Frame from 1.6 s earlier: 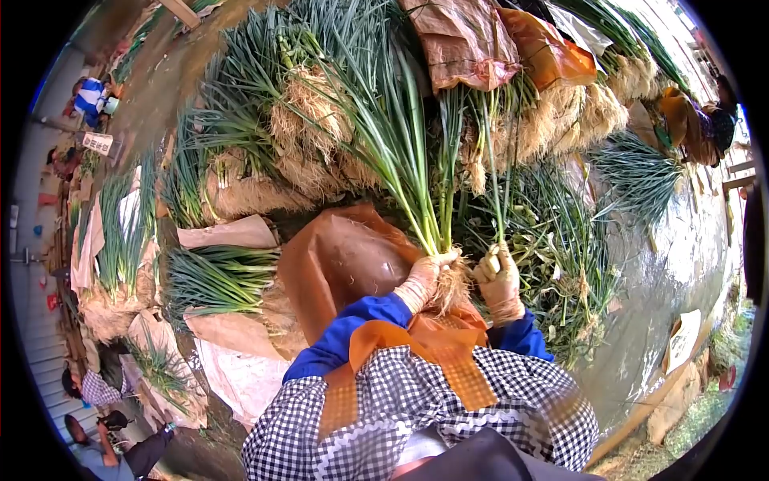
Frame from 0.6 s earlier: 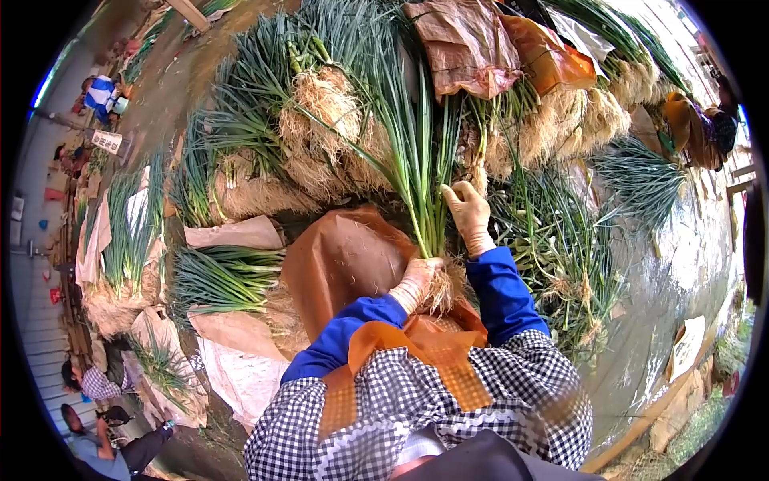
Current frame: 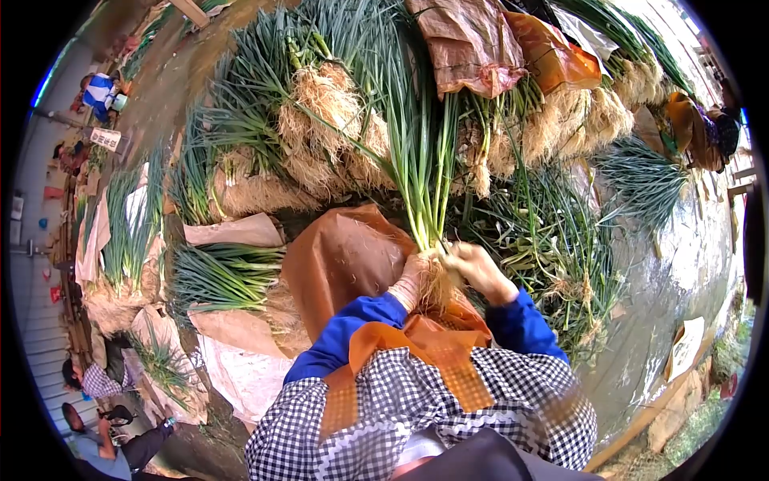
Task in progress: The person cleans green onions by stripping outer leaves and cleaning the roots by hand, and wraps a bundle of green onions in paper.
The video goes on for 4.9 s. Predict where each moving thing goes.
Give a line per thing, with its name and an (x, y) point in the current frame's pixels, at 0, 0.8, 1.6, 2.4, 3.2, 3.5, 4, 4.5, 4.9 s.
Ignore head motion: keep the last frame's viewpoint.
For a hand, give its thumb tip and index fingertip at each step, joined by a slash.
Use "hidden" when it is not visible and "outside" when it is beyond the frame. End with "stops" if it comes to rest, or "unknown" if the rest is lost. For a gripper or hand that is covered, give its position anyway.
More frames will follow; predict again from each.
bunch of green onions: (424, 198) (420, 197) (419, 193) (425, 205) (398, 181) (429, 205) (435, 206) (428, 203) (425, 209)
single green onion: (484, 147) (484, 147) (484, 147) (484, 147) (483, 143) (472, 195) (472, 199) (469, 199) (449, 198)
left hand: (435, 248)/(443, 249) (437, 247)/(442, 247) (439, 242)/(445, 241) (443, 263)/(449, 264) (425, 243)/(433, 231) (449, 263)/(455, 262) (451, 261)/(453, 257) (446, 255)/(452, 252) (444, 265)/(451, 262)
right hand: (452, 251)/(453, 256) (476, 244)/(474, 253) (451, 218)/(450, 227) (436, 235)/(452, 242) (474, 162)/(476, 165) (458, 220)/(460, 224) (477, 208)/(484, 218) (500, 265)/(503, 267) (456, 201)/(458, 206)

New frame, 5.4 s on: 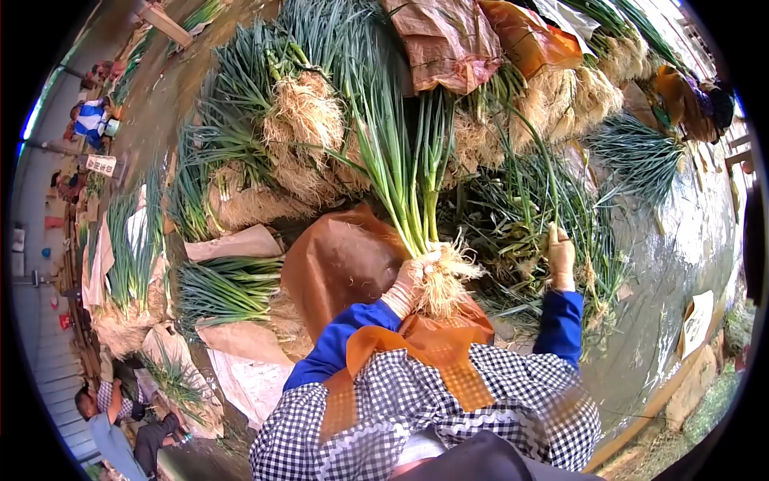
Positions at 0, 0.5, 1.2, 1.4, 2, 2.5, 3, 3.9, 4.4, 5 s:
bunch of green onions: (411, 202) (412, 203) (416, 204) (415, 202) (417, 198) (392, 180) (424, 203) (404, 200) (420, 213) (425, 209)
small clump of green onions: hidden hidden hidden hidden (479, 106) (481, 100) (452, 192) (460, 195) (459, 199) hidden
left hand: (438, 254)/(444, 246) (434, 254)/(436, 253) (435, 254)/(437, 252) (436, 256)/(440, 252) (426, 255)/(446, 246) (420, 239)/(427, 217) (435, 258)/(453, 255) (408, 263)/(423, 255) (429, 265)/(442, 259) (443, 262)/(457, 258)
right hand: (551, 225)/(548, 229) (439, 226)/(446, 234) (435, 250)/(446, 249) (460, 305)/(462, 300) (455, 198)/(456, 190) (474, 112)/(486, 119) (461, 243)/(453, 237) (451, 212)/(446, 213) (450, 212)/(451, 210) (510, 263)/(516, 266)

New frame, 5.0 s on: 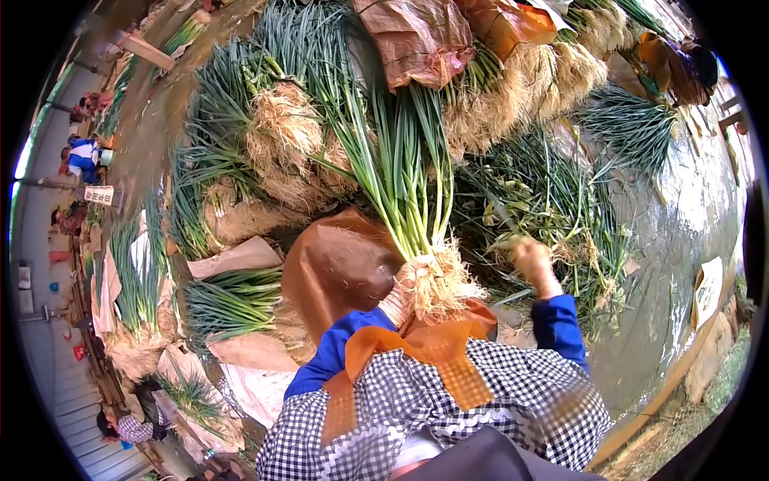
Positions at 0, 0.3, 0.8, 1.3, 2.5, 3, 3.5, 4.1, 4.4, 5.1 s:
left hand: (435, 256)/(449, 251) (423, 254)/(437, 247) (433, 255)/(446, 250) (431, 256)/(434, 255) (430, 241)/(439, 239) (440, 248)/(441, 244) (437, 247)/(440, 243) (425, 248)/(442, 246) (426, 248)/(439, 246) (425, 242)/(444, 242)
right hand: (505, 250)/(513, 252) (453, 195)/(442, 200) (495, 244)/(500, 250) (462, 217)/(456, 232) (481, 234)/(486, 263) (439, 208)/(457, 207) (453, 236)/(456, 246) (450, 188)/(436, 198) (447, 252)/(442, 258) (412, 313)/(427, 311)

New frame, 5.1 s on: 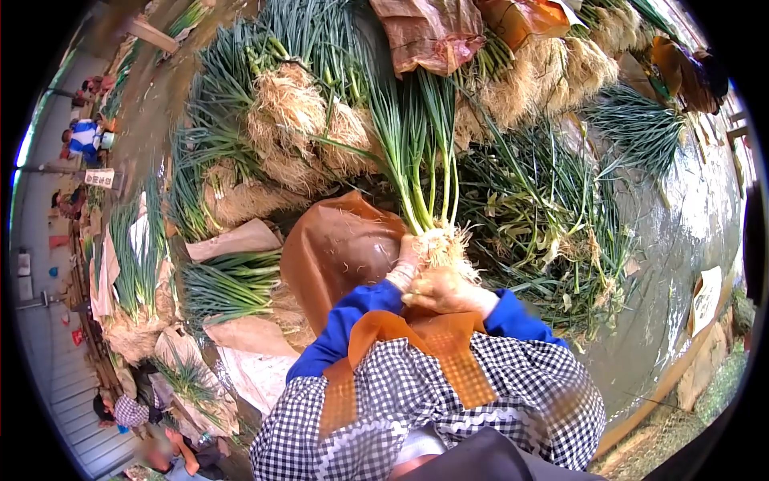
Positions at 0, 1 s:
right hand: (411, 301)/(426, 299) (445, 203)/(444, 210)

